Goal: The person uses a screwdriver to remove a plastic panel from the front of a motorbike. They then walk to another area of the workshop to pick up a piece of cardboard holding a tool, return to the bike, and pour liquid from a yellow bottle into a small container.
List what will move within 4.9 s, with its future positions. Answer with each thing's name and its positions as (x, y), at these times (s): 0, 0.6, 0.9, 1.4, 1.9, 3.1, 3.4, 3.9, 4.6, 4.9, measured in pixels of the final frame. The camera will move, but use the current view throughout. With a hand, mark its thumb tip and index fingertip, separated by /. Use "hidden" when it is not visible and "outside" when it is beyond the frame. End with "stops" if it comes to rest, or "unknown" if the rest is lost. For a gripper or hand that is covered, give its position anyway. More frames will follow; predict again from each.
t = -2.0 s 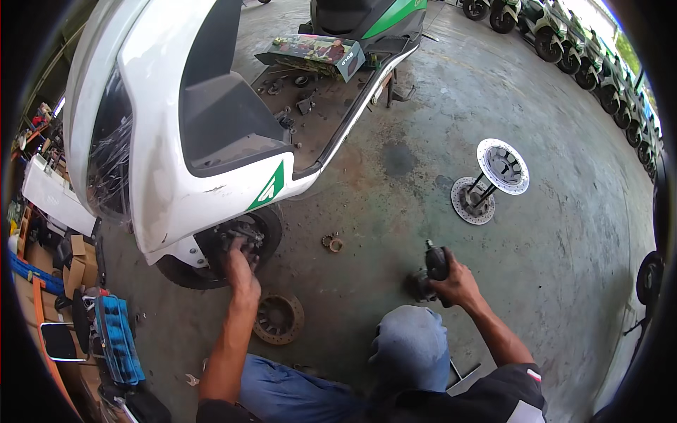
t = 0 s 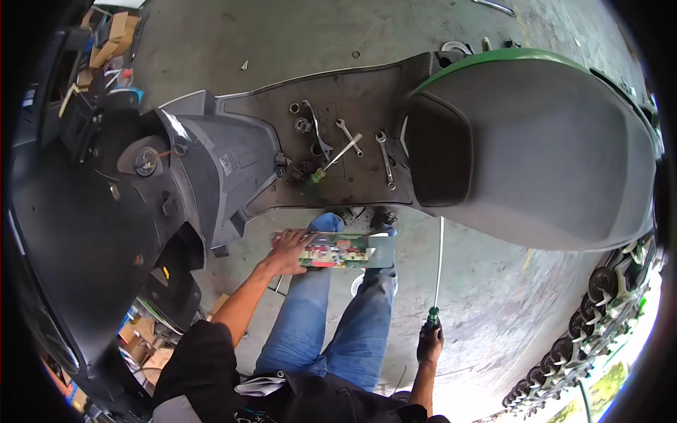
long green-handled screwdriver: (437, 291) (434, 290) (358, 324) outside outside outside outside outside (494, 311) (517, 225)
left hand: (304, 271)/(316, 234) (370, 236)/(363, 220) (290, 382)/(288, 331) outside/(153, 403) outside/(157, 408) outside/(162, 421) outside (140, 406)/(109, 387) (263, 302)/(262, 297) (302, 168)/(298, 168)
right hand: (439, 323)/(434, 314) (451, 329)/(444, 314) (442, 372)/(431, 333) outside outside outside outside outside (577, 321)/(582, 312) (565, 286)/(570, 262)

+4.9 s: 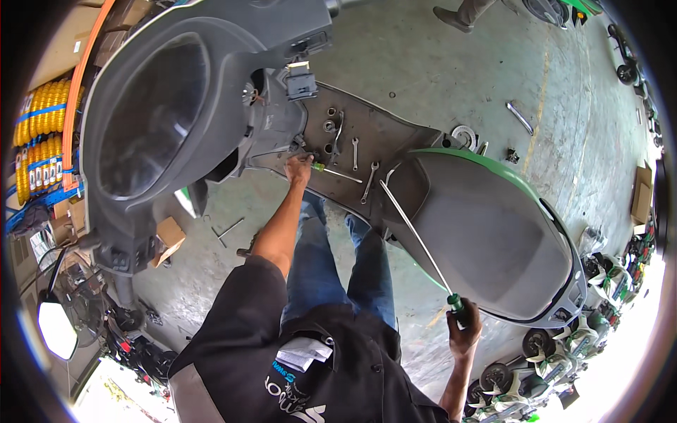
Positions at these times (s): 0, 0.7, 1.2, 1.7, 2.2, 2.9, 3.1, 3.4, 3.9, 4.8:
long green-handled screwdriver: (433, 262) (429, 176) (434, 135) (452, 132) (454, 132) (471, 127) (477, 129) (477, 128) (475, 131) (459, 133)
left hand: (311, 156)/(308, 154) (347, 156)/(351, 141) (395, 56)/(340, 8) (401, 49)/(345, 8) (395, 48)/(345, 5) (431, 73)/(426, 60) (435, 66)/(432, 50) (431, 52)/(428, 39) (345, 7)/outside outside
right hand: (450, 316)/(460, 302) (464, 271)/(471, 231) (478, 218)/(474, 183) (505, 224)/(495, 184) (512, 217)/(493, 184) (515, 234)/(549, 187) (534, 231)/(536, 194) (528, 233)/(523, 193) (504, 220)/(526, 190) (481, 202)/(504, 176)

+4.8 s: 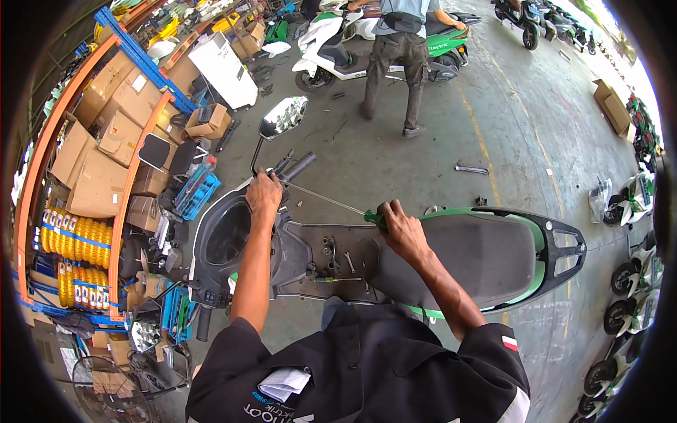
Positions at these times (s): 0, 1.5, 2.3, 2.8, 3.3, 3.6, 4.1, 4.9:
long green-handled screwdriver: (347, 206) (391, 295) (340, 288) (309, 289) (308, 286) (314, 283) (311, 293) (316, 283)
left hand: (274, 175)/(264, 177) (311, 285)/(310, 285) (291, 263)/(294, 253) (266, 252)/(266, 241) (270, 245)/(274, 239) (290, 258)/(295, 250) (272, 251)/(270, 241) (267, 246)/(271, 239)
right hand: (382, 229)/(383, 210) (431, 315)/(432, 304) (364, 316)/(369, 303) (333, 309)/(335, 301) (328, 309)/(329, 298) (347, 294)/(337, 307) (337, 313)/(339, 309) (353, 288)/(345, 302)

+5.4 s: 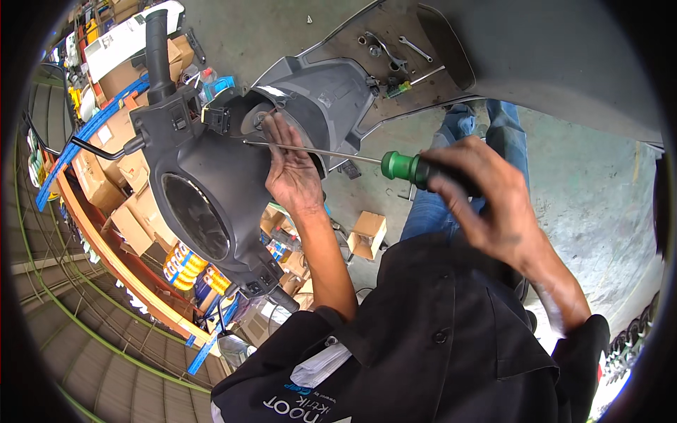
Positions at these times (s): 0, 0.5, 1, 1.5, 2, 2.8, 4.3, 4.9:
long green-handled screwdriver: (362, 159) (368, 142) (365, 131) (364, 138) (459, 148) (404, 135) (350, 129) (355, 117)
left hand: (266, 141)/(261, 123) (266, 140)/(267, 142) (278, 138)/(269, 129) (271, 148)/(265, 141) (357, 101)/(363, 97) (287, 131)/(290, 104) (232, 120)/(239, 116) (240, 108)/(240, 107)
right hand: (439, 199)/(431, 156) (442, 174)/(440, 144) (448, 173)/(449, 137) (457, 163)/(458, 127) (508, 185)/(521, 175) (486, 171)/(499, 163) (426, 186)/(416, 159) (439, 155)/(439, 129)

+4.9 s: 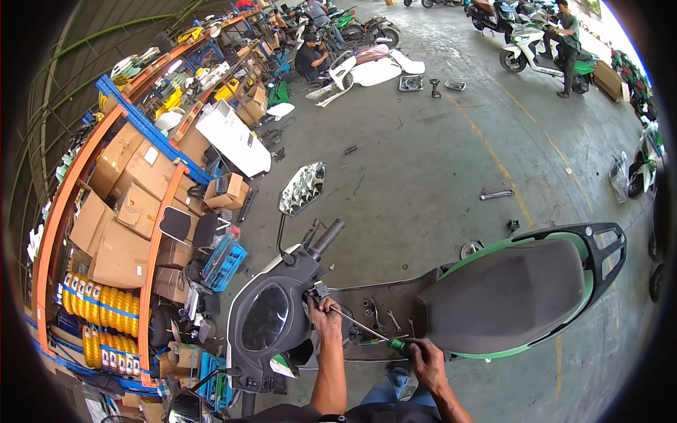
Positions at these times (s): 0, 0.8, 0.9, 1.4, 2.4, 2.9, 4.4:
long green-handled screwdriver: (373, 332) (376, 329) (378, 327) (381, 329) (407, 360) (441, 379) (348, 387)
left hand: (305, 293)/(309, 293) (306, 293)/(308, 292) (306, 292)/(308, 291) (312, 294)/(313, 296) (351, 333)/(352, 334) (362, 335)/(364, 341) (288, 352)/(280, 341)
right hand: (409, 349)/(411, 342) (414, 351)/(417, 339) (411, 355)/(416, 338) (413, 353)/(414, 343) (441, 382)/(436, 372) (465, 398)/(464, 385) (379, 401)/(374, 391)

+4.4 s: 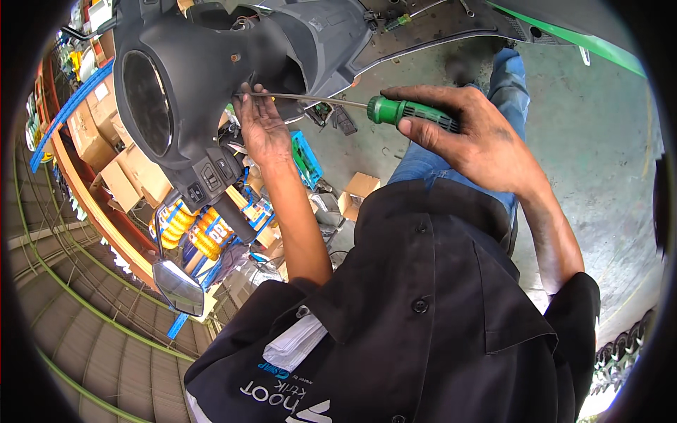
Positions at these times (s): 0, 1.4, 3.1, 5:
long green-handled screwdriver: (354, 104) (366, 81) (360, 67) (362, 67)
left hand: (245, 98)/(237, 91) (269, 77)/(265, 77) (268, 71)/(272, 68) (269, 69)/(270, 70)
right hand: (405, 127)/(396, 99) (410, 106)/(415, 82) (415, 119)/(393, 81) (426, 114)/(387, 88)

